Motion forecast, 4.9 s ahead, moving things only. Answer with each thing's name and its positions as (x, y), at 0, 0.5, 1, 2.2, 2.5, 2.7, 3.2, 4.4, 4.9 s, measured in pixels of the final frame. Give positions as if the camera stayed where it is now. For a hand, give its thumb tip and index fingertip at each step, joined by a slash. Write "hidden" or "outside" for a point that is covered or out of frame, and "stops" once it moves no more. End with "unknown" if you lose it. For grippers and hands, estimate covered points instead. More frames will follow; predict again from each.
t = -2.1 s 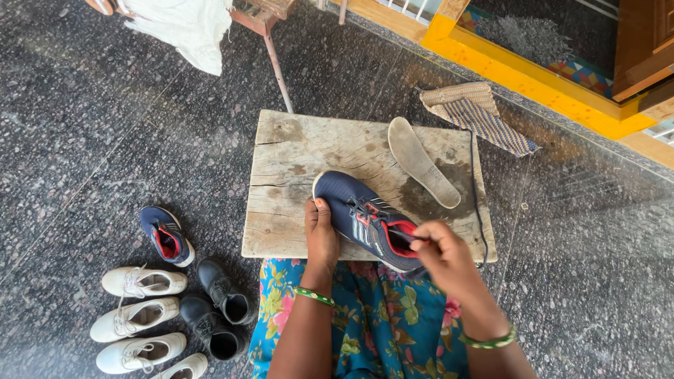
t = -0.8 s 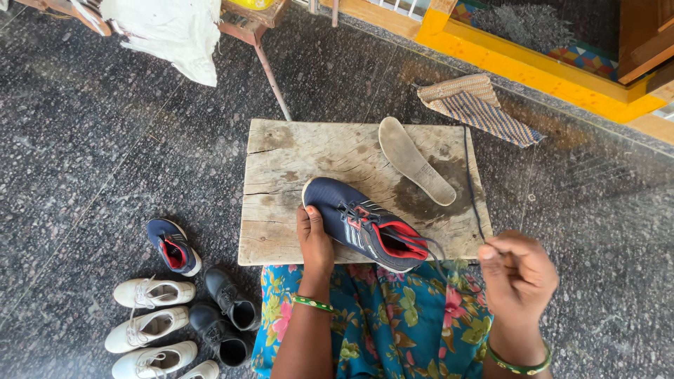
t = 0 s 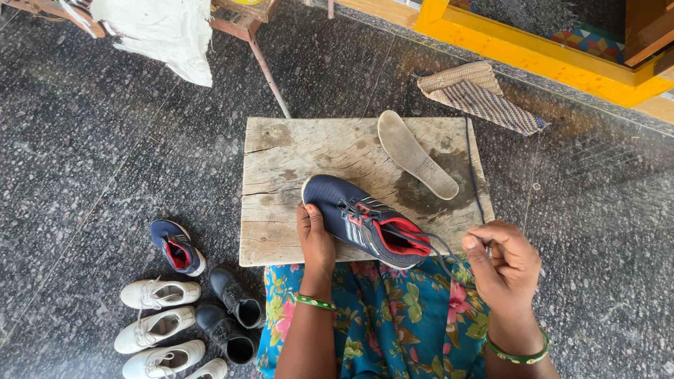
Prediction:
navy sneaker with red lining: (363, 221) (356, 216) (358, 219) (355, 223) (353, 223) (356, 225) (354, 226) (352, 229) (348, 232)
dark navy shoelace: (427, 238) (361, 207) (361, 207) (385, 219) (440, 221) (422, 225) (441, 229) (446, 226) (319, 228)
left hand: (310, 206)/(322, 204) (304, 206)/(318, 208) (340, 211)/(327, 195) (331, 211)/(331, 204) (340, 209)/(338, 203) (353, 215)/(348, 209) (316, 219)/(325, 224) (349, 225)/(351, 211) (269, 213)/(270, 207)
right hand: (467, 242)/(475, 235) (386, 230)/(398, 206) (386, 229)/(396, 208) (399, 249)/(408, 210) (509, 233)/(506, 230) (552, 249)/(554, 246) (366, 251)/(376, 216) (361, 250)/(373, 204) (362, 250)/(374, 204)

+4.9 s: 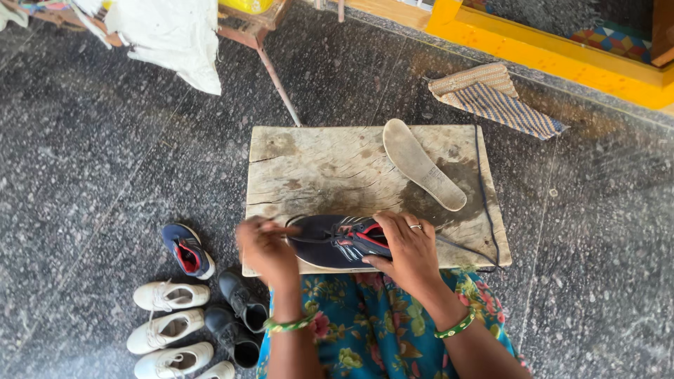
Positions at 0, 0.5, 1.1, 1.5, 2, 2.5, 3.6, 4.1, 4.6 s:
dark navy shoelace: (321, 238) (269, 200) (268, 202) (268, 205) (268, 204) (268, 210) (265, 206) (273, 208) (271, 205)
left hand: (271, 221)/(272, 216) (353, 237)/(359, 233) (340, 235)/(348, 232) (356, 244)/(355, 230) (348, 234)/(342, 236) (317, 241)/(328, 249) (340, 244)/(343, 242) (357, 250)/(351, 238) (282, 229)/(289, 241)

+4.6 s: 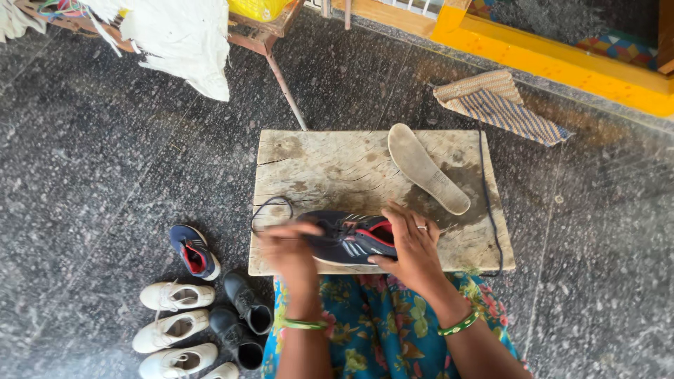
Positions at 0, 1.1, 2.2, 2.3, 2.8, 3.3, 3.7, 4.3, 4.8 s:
navy sneaker with red lining: (360, 239) (357, 234) (357, 236) (357, 236) (362, 236) (370, 237) (376, 239) (377, 241) (380, 243)
dark navy shoelace: (279, 202) (282, 207) (287, 241) (288, 241) (291, 239) (293, 240) (300, 238) (295, 237) (379, 252)
left hand: (290, 226)/(297, 237) (352, 237)/(344, 236) (366, 269)/(356, 217) (365, 267)/(356, 217) (368, 260)/(360, 219) (376, 252)/(367, 218) (383, 254)/(367, 220) (382, 256)/(370, 222) (385, 260)/(369, 221)
right hand: (373, 261)/(385, 208) (378, 238)/(373, 229) (358, 228)/(361, 228) (359, 228)/(363, 228) (369, 233)/(369, 230) (382, 234)/(381, 235) (381, 246)/(392, 250) (405, 229)/(412, 236) (409, 240)/(395, 241)

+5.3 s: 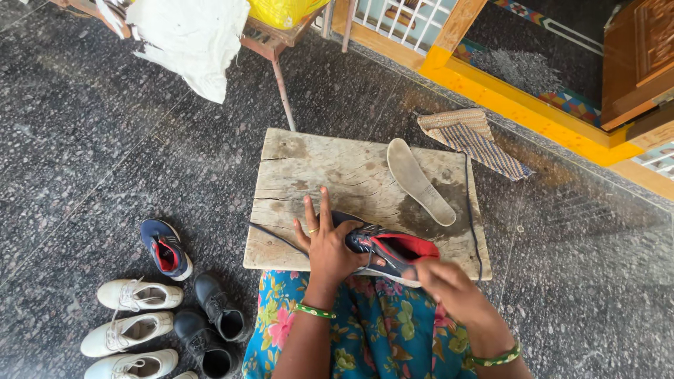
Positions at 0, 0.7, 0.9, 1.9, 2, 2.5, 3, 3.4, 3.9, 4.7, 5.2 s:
navy sneaker with red lining: (375, 248) (370, 243) (366, 243) (366, 243) (366, 242) (367, 243) (366, 244) (366, 239) stops
dark navy shoelace: (374, 255) (401, 262) (404, 249) (364, 244) (364, 245) (380, 238) (440, 255) (360, 251) (361, 246) stops
left hand: (376, 259)/(361, 226) (368, 254)/(350, 222) (377, 259)/(356, 212) (378, 262)/(358, 213) (377, 263)/(359, 215) (377, 258)/(363, 220) (378, 263)/(362, 220) (357, 243)/(354, 212) (362, 231)/(363, 225) (351, 227)/(360, 223) (352, 225)/(358, 222)
right hand: (421, 268)/(411, 282) (455, 302)/(455, 305) (453, 272)/(448, 255) (379, 234)/(379, 232) (381, 235)/(381, 234) (453, 235)/(450, 236) (623, 267)/(606, 272) (383, 241)/(383, 219) (376, 243)/(374, 239) (368, 244)/(381, 235) (367, 251)/(374, 224)

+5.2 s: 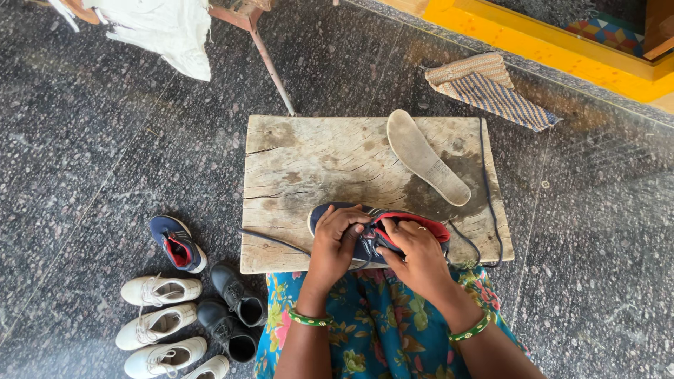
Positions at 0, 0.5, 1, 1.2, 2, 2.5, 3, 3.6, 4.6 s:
dark navy shoelace: (368, 242) (367, 241) (358, 236) (367, 238) (365, 234) (362, 234) (344, 227) (372, 242) (341, 223)
left hand: (360, 223)/(366, 219) (368, 224)/(367, 220) (348, 211)/(350, 208) (371, 222)/(366, 218) (360, 221)/(359, 221) (358, 219)/(353, 217) (302, 215)/(294, 218) (353, 229)/(361, 227) (324, 209)/(326, 202)
right hand: (379, 249)/(384, 218) (378, 249)/(379, 230) (381, 247)/(384, 231) (381, 247)/(383, 234) (378, 246)/(382, 224) (383, 247)/(386, 225) (385, 246)/(388, 225) (383, 251)/(381, 233) (372, 254)/(376, 234)

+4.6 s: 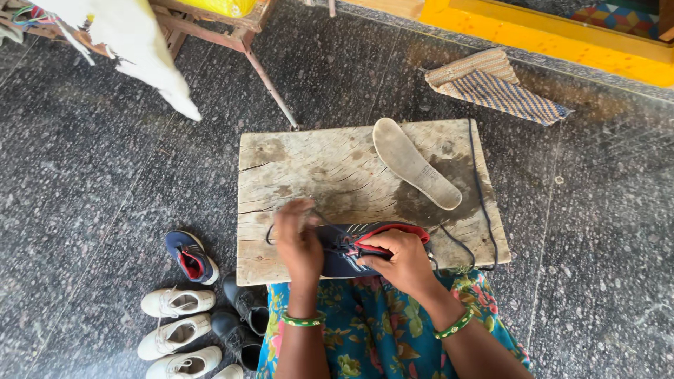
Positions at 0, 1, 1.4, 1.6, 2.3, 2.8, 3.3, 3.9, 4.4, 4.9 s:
navy sneaker with red lining: (361, 249) (361, 249) (360, 256) (364, 258) (371, 263) (370, 260) (381, 260) (394, 248) (397, 254) (395, 266)
dark navy shoelace: (326, 232) (312, 232) (302, 214) (312, 210) (325, 217) (302, 263) (288, 268) (290, 265) (304, 278) (280, 297)
left hand: (309, 219)/(311, 212) (286, 217)/(286, 210) (347, 266)/(343, 246) (343, 259)/(344, 255) (344, 258)/(338, 259) (286, 262)/(277, 261) (228, 263)/(216, 251) (377, 265)/(383, 255) (377, 264)/(375, 253) (390, 282)/(389, 280)
right hand: (359, 262)/(363, 242) (360, 255)/(366, 239) (367, 266)/(367, 244) (372, 266)/(373, 248) (374, 266)/(377, 250) (376, 270)/(376, 250) (396, 267)/(389, 260) (401, 247)/(400, 241) (398, 249)/(401, 235) (401, 246)/(394, 236)

